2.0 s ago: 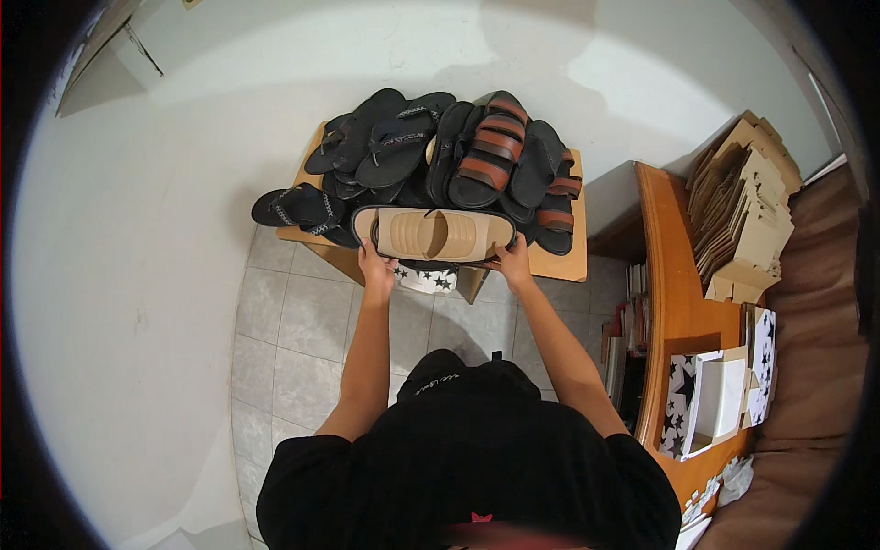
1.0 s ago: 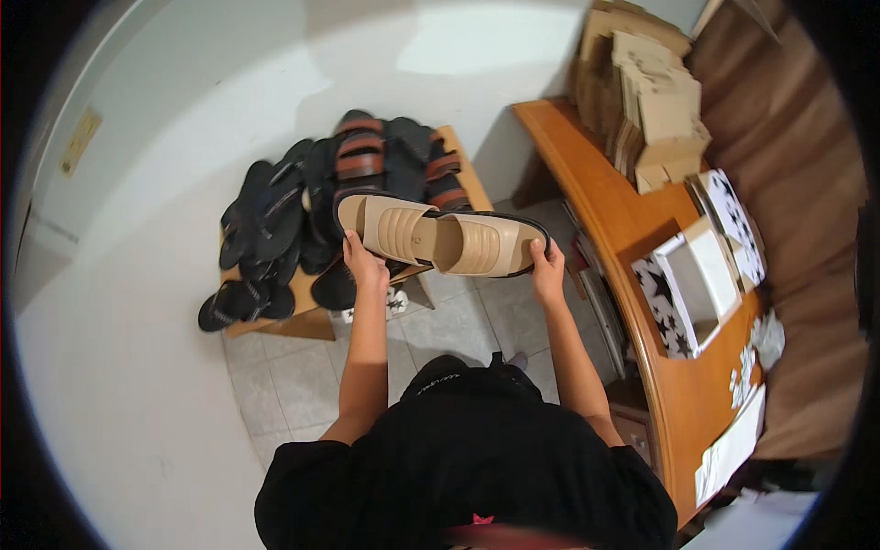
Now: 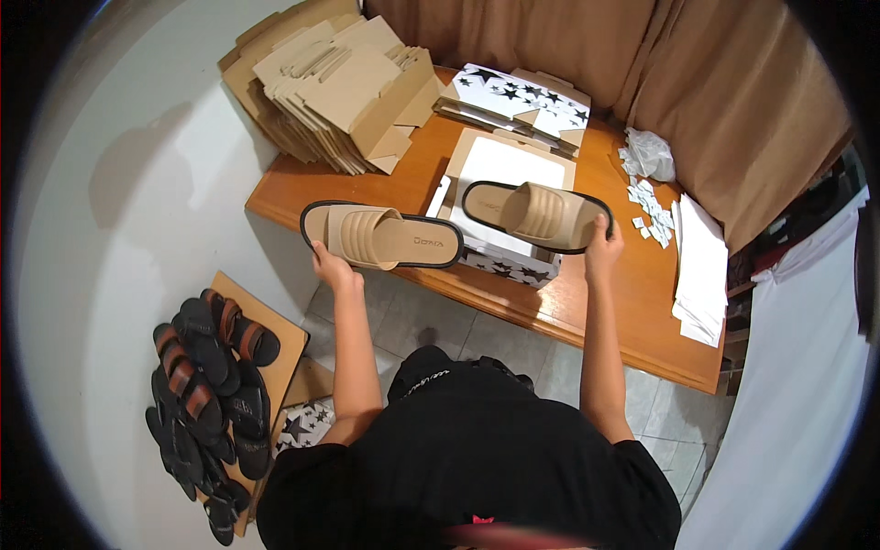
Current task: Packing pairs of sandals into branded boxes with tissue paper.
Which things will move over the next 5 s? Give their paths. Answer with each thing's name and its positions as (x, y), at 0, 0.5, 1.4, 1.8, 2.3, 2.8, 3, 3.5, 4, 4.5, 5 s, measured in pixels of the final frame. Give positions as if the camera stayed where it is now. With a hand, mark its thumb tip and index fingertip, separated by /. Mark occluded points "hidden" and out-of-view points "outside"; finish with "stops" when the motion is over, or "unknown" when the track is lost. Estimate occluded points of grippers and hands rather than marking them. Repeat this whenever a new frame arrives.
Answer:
tan slide sandal with black sole: (536, 217) (497, 201) (490, 213) (494, 216) (486, 226) stops
tan slide sandal with black sole: (382, 238) (394, 205) (418, 201) (426, 204) (441, 209) (477, 186) (494, 184) (501, 203) (523, 163) (501, 171) (490, 218)
left hand: (313, 241)/(321, 236) (329, 192)/(341, 191) (359, 179)/(371, 179) (369, 178)/(380, 182) (383, 178)/(393, 183) (418, 151)/(438, 154) (423, 136)/(455, 147) (454, 166)/(451, 165) (532, 112)/(525, 101) (469, 124)/(470, 123) (433, 214)/(426, 186)
right hand: (601, 214)/(595, 214) (555, 218)/(562, 213) (541, 247)/(558, 235) (536, 243)/(556, 243) (536, 247)/(539, 252) (532, 204)/(504, 221) (543, 225)/(532, 209) (538, 251)/(545, 203) (531, 165)/(540, 147) (528, 164)/(542, 149) (508, 198)/(504, 187)

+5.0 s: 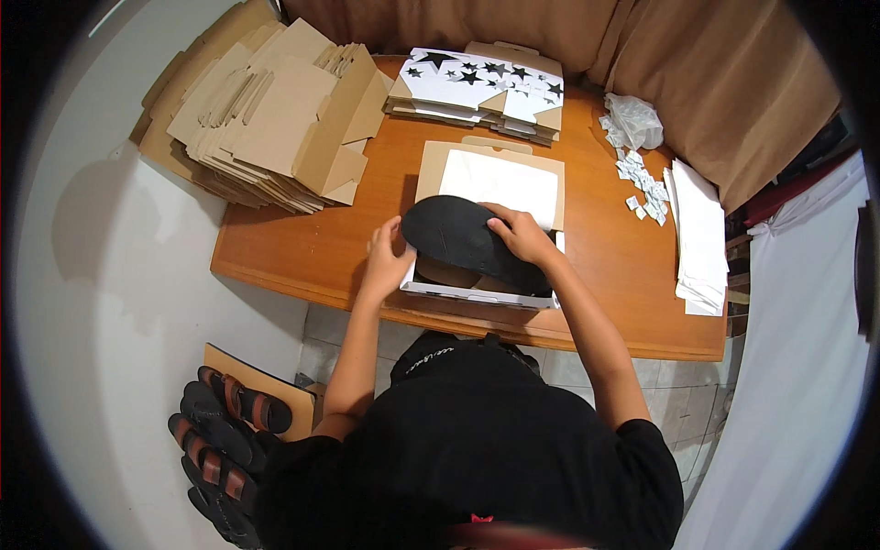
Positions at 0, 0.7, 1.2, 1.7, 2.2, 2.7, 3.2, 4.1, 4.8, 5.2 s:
tan slide sandal with black sole: (474, 243) (476, 253) (475, 254) (482, 254) (480, 256) (483, 256) (495, 264) (493, 263) stops
left hand: (410, 249)/(395, 217) (405, 255)/(407, 230) (408, 252)/(407, 229) (410, 247)/(409, 233) (404, 246)/(405, 229) (405, 258)/(407, 230) (410, 263)/(415, 233) (448, 266)/(426, 227) (539, 293)/(552, 278) (538, 297)/(548, 283)
right hand: (491, 219)/(484, 203) (492, 231)/(480, 213) (488, 241)/(480, 218) (446, 275)/(430, 235) (444, 278)/(427, 242) (440, 278)/(416, 247) (439, 279)/(432, 261) (505, 264)/(508, 248) (609, 229)/(609, 225) (623, 217)/(635, 202)

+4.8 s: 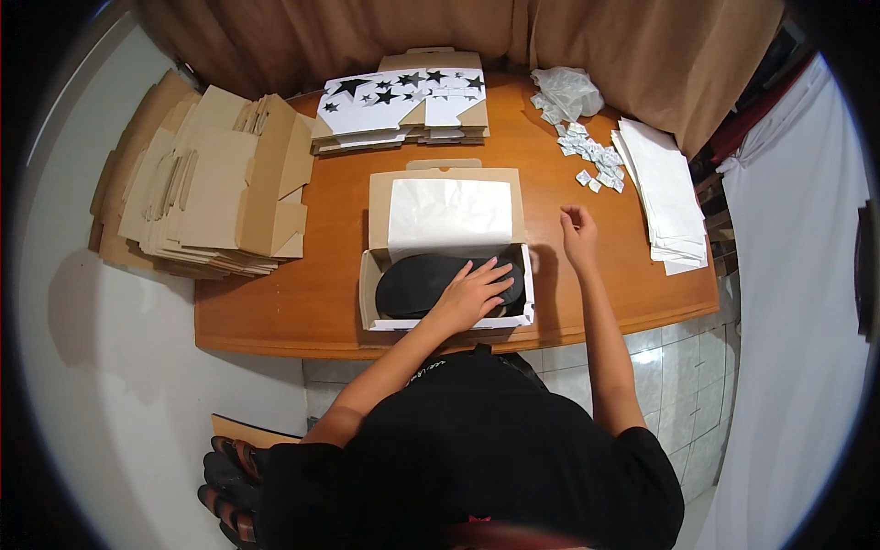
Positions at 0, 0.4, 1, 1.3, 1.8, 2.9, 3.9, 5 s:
white tissue paper sheet: (450, 214) (450, 214) (450, 214) (450, 214) (450, 214) (447, 219) (447, 296) (451, 285)
small white silica gel packets: (583, 177) (582, 182) (521, 213) (521, 225) (526, 230) hidden hidden hidden
left hand: (499, 302)/(509, 284) (501, 305)/(509, 287) (497, 302)/(501, 285) (482, 297)/(486, 284) (471, 298)/(476, 286) (401, 273)/(403, 262) (437, 307)/(438, 287) (433, 310)/(437, 271)
right hand: (561, 215)/(560, 211) (579, 194)/(588, 176) (529, 211)/(527, 205) (521, 225)/(523, 221) (526, 231)/(528, 226) (481, 225)/(501, 204) (496, 315)/(492, 300) (483, 306)/(468, 266)

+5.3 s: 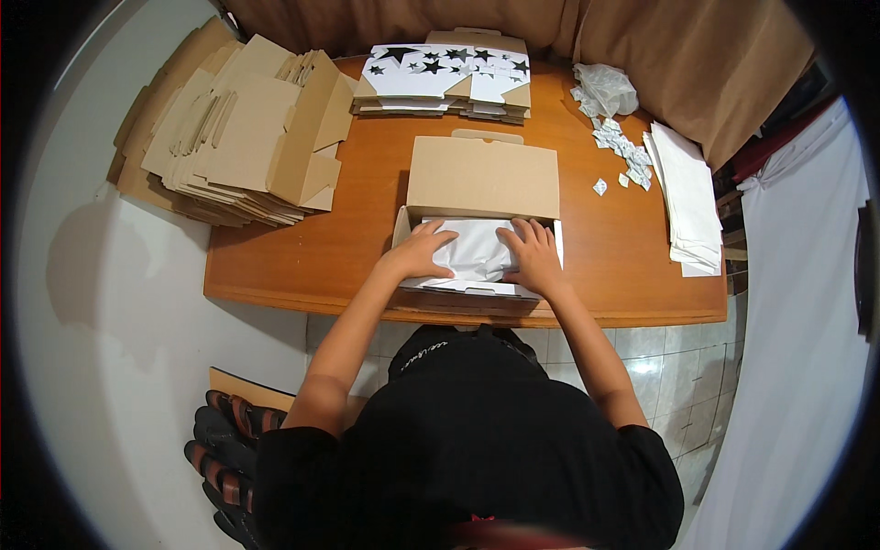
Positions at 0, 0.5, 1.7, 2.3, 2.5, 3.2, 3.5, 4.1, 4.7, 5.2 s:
left hand: (450, 277)/(456, 237) (434, 248)/(426, 216) (426, 293)/(391, 261) (411, 267)/(402, 241) (407, 255)/(401, 229) (417, 264)/(417, 251) (462, 297)/(452, 279) (461, 307)/(466, 291) (442, 279)/(436, 264) (442, 278)/(439, 266)
right hand: (509, 277)/(503, 231) (528, 210)/(545, 186) (516, 295)/(534, 261) (508, 257)/(534, 229) (507, 229)/(536, 215) (506, 266)/(520, 229) (507, 284)/(517, 248) stops

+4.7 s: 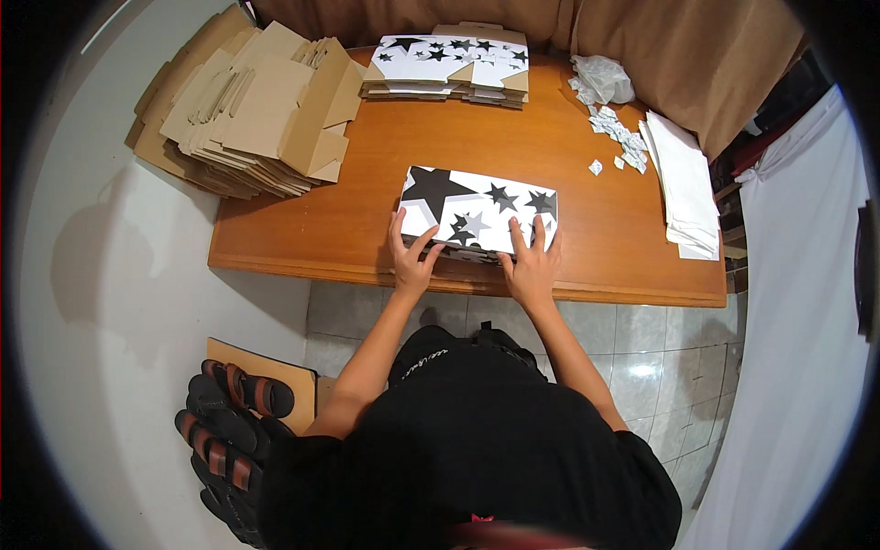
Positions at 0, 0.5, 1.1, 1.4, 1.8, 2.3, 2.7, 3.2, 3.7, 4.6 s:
white star-patterned shoebox: (478, 214) (480, 214) (478, 215) (478, 214) (478, 214) (478, 215) (478, 215) (478, 216) (461, 219) (422, 252)
left hand: (442, 244)/(437, 228) (442, 243)/(439, 230) (452, 254)/(449, 242) (462, 257)/(464, 247) (463, 256)/(464, 248) (462, 258)/(464, 254) (468, 255)/(467, 243) (482, 260)/(482, 243) (447, 236)/(435, 224) (431, 309)/(415, 292)
right hand: (503, 254)/(515, 221) (503, 254)/(515, 221) (498, 265)/(513, 224) (487, 264)/(487, 246) (484, 263)/(480, 255) (483, 260)/(481, 254) (484, 254)/(492, 241) (536, 232)/(549, 205) (495, 273)/(531, 243) (481, 291)/(465, 255)

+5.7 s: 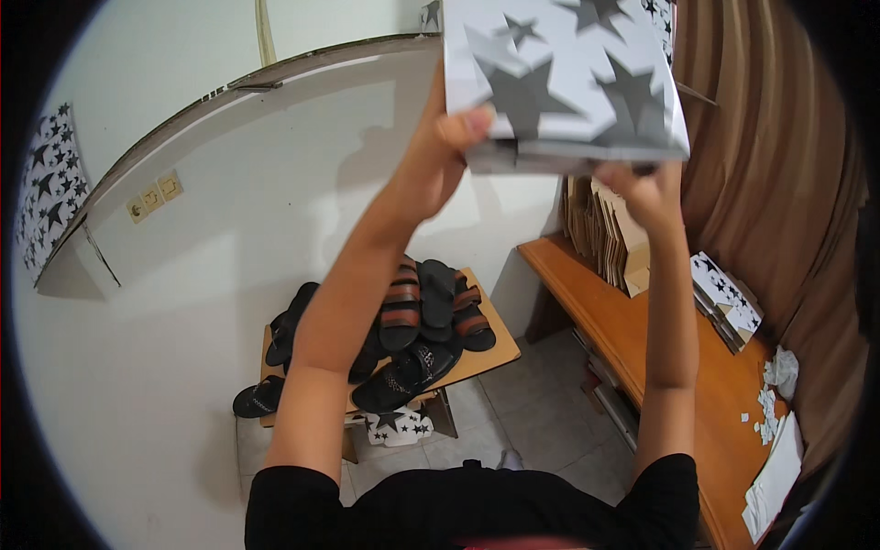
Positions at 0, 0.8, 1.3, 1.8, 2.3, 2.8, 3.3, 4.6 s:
left hand: (484, 119)/(487, 53) outside outside outside outside outside outside (662, 210)/(645, 171)
right hand: (586, 164)/(598, 127) outside outside outside outside outside outside (675, 234)/(675, 223)

